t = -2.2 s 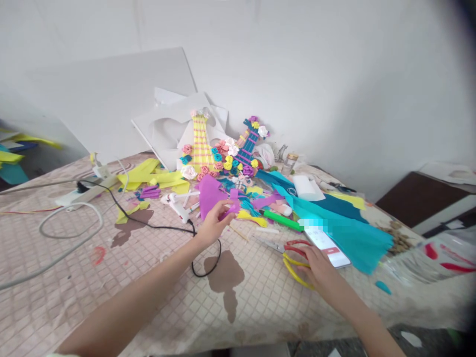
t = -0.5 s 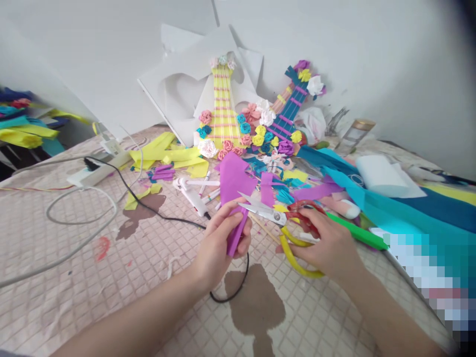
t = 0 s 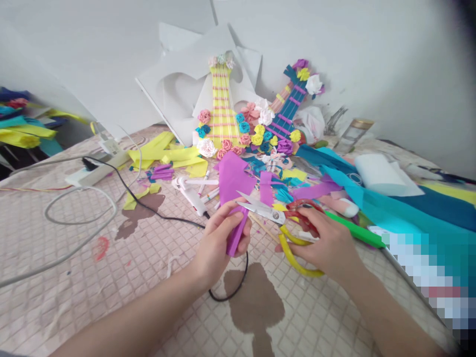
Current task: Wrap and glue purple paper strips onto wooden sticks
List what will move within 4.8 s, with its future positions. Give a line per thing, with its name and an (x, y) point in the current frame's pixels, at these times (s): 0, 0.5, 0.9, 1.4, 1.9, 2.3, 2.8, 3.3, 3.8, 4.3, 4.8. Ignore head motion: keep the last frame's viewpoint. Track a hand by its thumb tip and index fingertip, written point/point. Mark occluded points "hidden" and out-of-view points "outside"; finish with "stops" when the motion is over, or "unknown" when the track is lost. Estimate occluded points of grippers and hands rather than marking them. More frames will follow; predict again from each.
scissors with red and yellow handles: (286, 221) (285, 221) (287, 220) (290, 216) (290, 218) (290, 218) (289, 218) (291, 218) (295, 213) (295, 210) (294, 207)
purple paper-wrapped stick: (237, 232) (237, 231) (238, 230) (236, 218) (246, 222) (249, 225) (248, 224) (247, 224) (244, 218) (243, 228) (245, 229)
left hand: (242, 212)/(246, 208) (245, 213)/(246, 209) (246, 213)/(244, 209) (239, 207)/(252, 219) (251, 214)/(252, 213) (254, 217)/(254, 214) (254, 218)/(254, 214) (254, 216)/(256, 212) (247, 214)/(256, 210) (245, 218)/(250, 207) (246, 222)/(254, 210)
right hand: (287, 234)/(293, 214) (284, 235)/(292, 217) (284, 232)/(295, 215) (285, 233)/(296, 211) (285, 230)/(300, 211) (284, 230)/(300, 211) (283, 233)/(299, 213) (291, 226)/(302, 212) (289, 225)/(301, 210) (290, 221)/(301, 210) (291, 218)/(301, 208)

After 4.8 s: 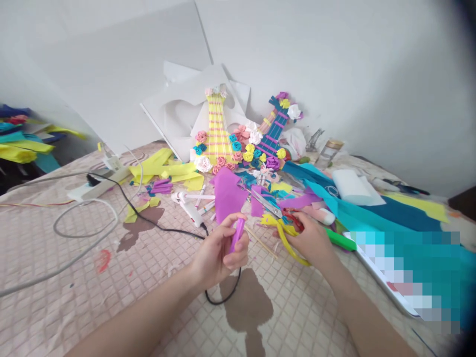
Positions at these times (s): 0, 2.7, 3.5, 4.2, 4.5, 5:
scissors with red and yellow handles: (281, 217) (329, 286) stops
purple paper-wrapped stick: (237, 235) (165, 186) (159, 184) stops
flat white stick: hidden hidden hidden (294, 217) (262, 225) (253, 231)
white power cable: (117, 217) (117, 217) (125, 267) (102, 222) stops
left hand: (238, 230)/(244, 220) (172, 183)/(170, 177) (176, 226)/(186, 219) (266, 240)/(270, 238) (265, 226)/(266, 238) (254, 230)/(253, 242)
right hand: (278, 227)/(286, 218) (232, 277)/(235, 283) (332, 254)/(320, 245) (295, 232)/(295, 231) (266, 239)/(265, 239) (233, 209)/(232, 205)

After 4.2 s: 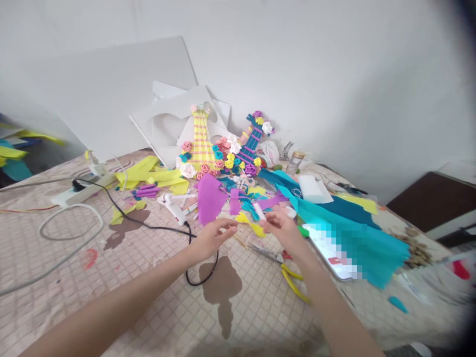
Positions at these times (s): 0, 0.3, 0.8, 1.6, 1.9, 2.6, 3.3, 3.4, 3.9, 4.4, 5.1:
purple paper sheet: (210, 198) (210, 198) (210, 198) (211, 200) (211, 200) (238, 175) (267, 200) (274, 205) (252, 220) (233, 244) (224, 250)
flat white stick: (260, 211) (234, 219) (226, 223) (242, 241) (246, 247) (246, 247) (249, 228) (260, 229) (229, 212) (213, 217) (211, 219)
left hand: (236, 229)/(240, 228) (236, 218)/(237, 229) (227, 221)/(227, 232) (237, 242)/(244, 249) (240, 249)/(246, 257) (239, 249)/(245, 256) (248, 219)/(256, 229) (259, 220)/(261, 233) (231, 206)/(221, 223) (218, 215)/(206, 228) (213, 218)/(210, 225)
right hand: (259, 222)/(261, 223) (237, 229)/(237, 231) (214, 209)/(213, 206) (220, 206)/(219, 203) (218, 208)/(217, 206) (247, 162)/(245, 163) unknown

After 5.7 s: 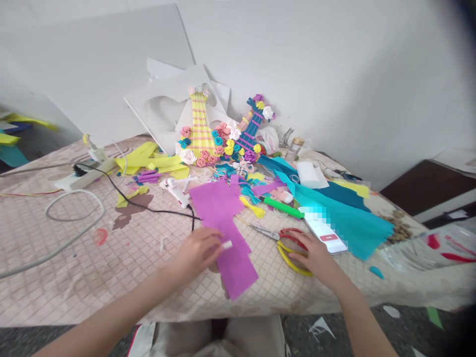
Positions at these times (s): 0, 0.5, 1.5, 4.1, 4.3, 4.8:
scissors with red and yellow handles: (280, 239) (289, 230) (270, 225) stops
purple paper sheet: (224, 228) (223, 229) (223, 234) (254, 240) (207, 244) (152, 264)
flat white stick: (224, 247) (228, 283) (215, 284) (134, 245) hidden hidden
left hand: (221, 248)/(222, 248) (225, 284)/(228, 287) (216, 277)/(219, 269) (185, 233)/(200, 222) (137, 253)/(142, 233) (145, 270)/(148, 247)
right hand: (292, 250)/(287, 233) (299, 243)/(298, 231) (242, 288)/(241, 312) (327, 249)/(314, 243) (266, 236)/(266, 240) (273, 235)/(272, 235)

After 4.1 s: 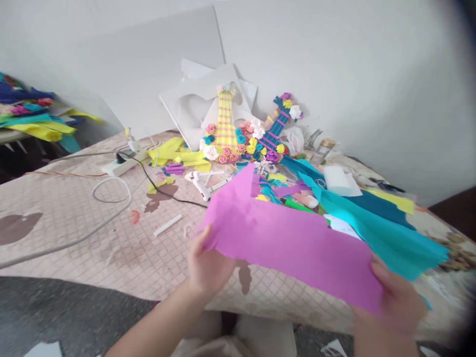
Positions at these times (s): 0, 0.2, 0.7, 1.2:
purple paper sheet: (279, 238) (230, 235) (176, 247) hidden
left hand: (211, 221)/(227, 213) (167, 234)/(173, 217) (171, 251)/(174, 231) unknown
right hand: (365, 259)/(347, 251) (291, 236)/(289, 241) (294, 238)/(293, 238) (314, 252)/(310, 245)

